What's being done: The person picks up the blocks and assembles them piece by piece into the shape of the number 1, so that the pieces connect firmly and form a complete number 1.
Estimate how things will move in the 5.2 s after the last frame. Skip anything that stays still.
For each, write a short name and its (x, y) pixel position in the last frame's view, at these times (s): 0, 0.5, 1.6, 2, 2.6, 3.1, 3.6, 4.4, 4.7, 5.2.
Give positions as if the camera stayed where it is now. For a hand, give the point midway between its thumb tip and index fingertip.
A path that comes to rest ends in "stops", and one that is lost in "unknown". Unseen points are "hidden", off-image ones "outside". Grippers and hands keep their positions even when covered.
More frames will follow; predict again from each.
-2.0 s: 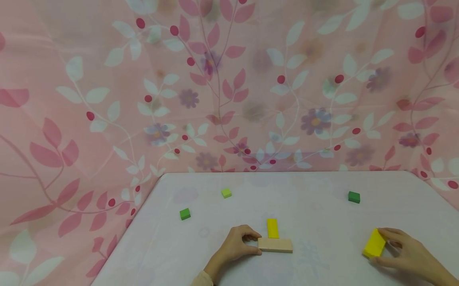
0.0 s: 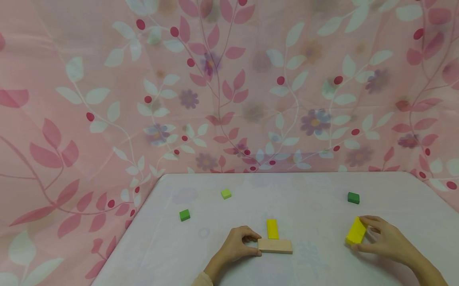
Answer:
yellow rectangular block: (356, 231) (352, 228) (338, 220) (334, 218) (329, 214) (325, 211) (322, 211) (312, 208) (310, 208) (307, 205)
right hand: (358, 233) (354, 230) (340, 223) (336, 220) (330, 216) (326, 214) (323, 214) (312, 210) (310, 209) (307, 208)

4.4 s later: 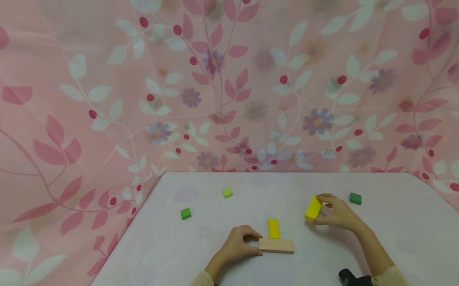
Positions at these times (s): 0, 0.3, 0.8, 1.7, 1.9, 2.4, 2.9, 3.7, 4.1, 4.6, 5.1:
yellow rectangular block: (313, 208) (312, 208) (309, 205) (303, 204) (302, 204) (298, 203) (294, 203) (290, 202) (287, 202) (284, 202) (282, 201)
right hand: (314, 210) (312, 210) (309, 208) (303, 205) (301, 206) (298, 205) (294, 205) (290, 204) (287, 203) (283, 203) (280, 204)

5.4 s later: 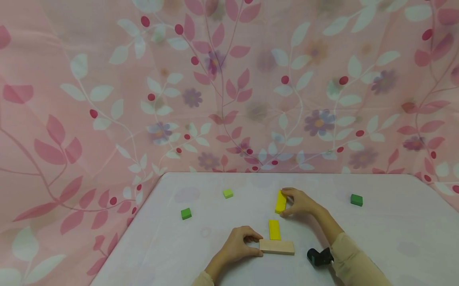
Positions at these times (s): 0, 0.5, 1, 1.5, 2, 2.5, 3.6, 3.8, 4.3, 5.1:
yellow rectangular block: (281, 202) (277, 201) (274, 203) (274, 205) stops
right hand: (279, 204) (276, 203) (272, 203) (271, 205) (271, 207) (271, 209) (266, 205) (268, 205) (272, 206) (274, 209)

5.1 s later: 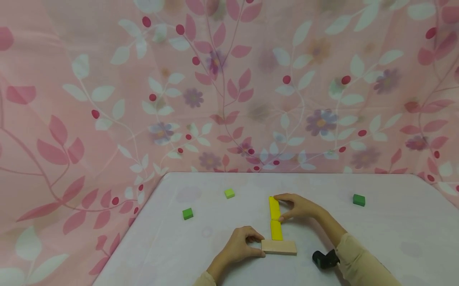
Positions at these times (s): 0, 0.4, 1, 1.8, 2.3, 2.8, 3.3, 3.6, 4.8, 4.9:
right hand: (275, 209) (277, 208) (276, 207) (267, 207) (267, 209) (268, 208) (271, 208) (273, 208) (295, 206) (296, 206)

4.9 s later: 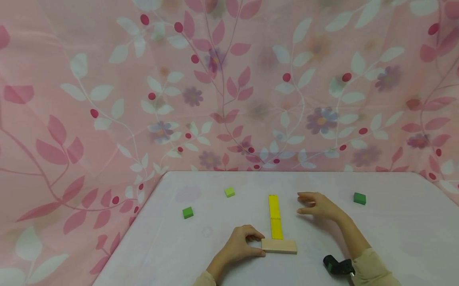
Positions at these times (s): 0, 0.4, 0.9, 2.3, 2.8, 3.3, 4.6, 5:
dark green cube: (359, 199) (359, 199) (359, 199) hidden (340, 199) (334, 195) (308, 191) (303, 190)
right hand: (296, 205) (304, 205) (318, 199) unknown

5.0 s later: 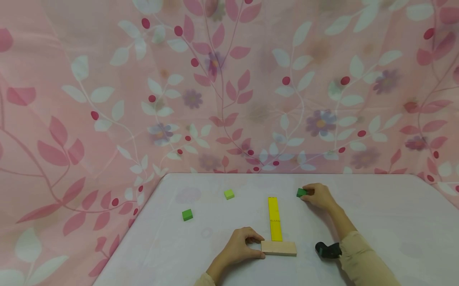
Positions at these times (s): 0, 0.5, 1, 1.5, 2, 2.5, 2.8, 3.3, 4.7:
dark green cube: (302, 192) (295, 192) (291, 192) (285, 191) (279, 192) (277, 193) stops
right hand: (302, 195) (296, 194) (291, 194) (285, 193) (278, 192) stops

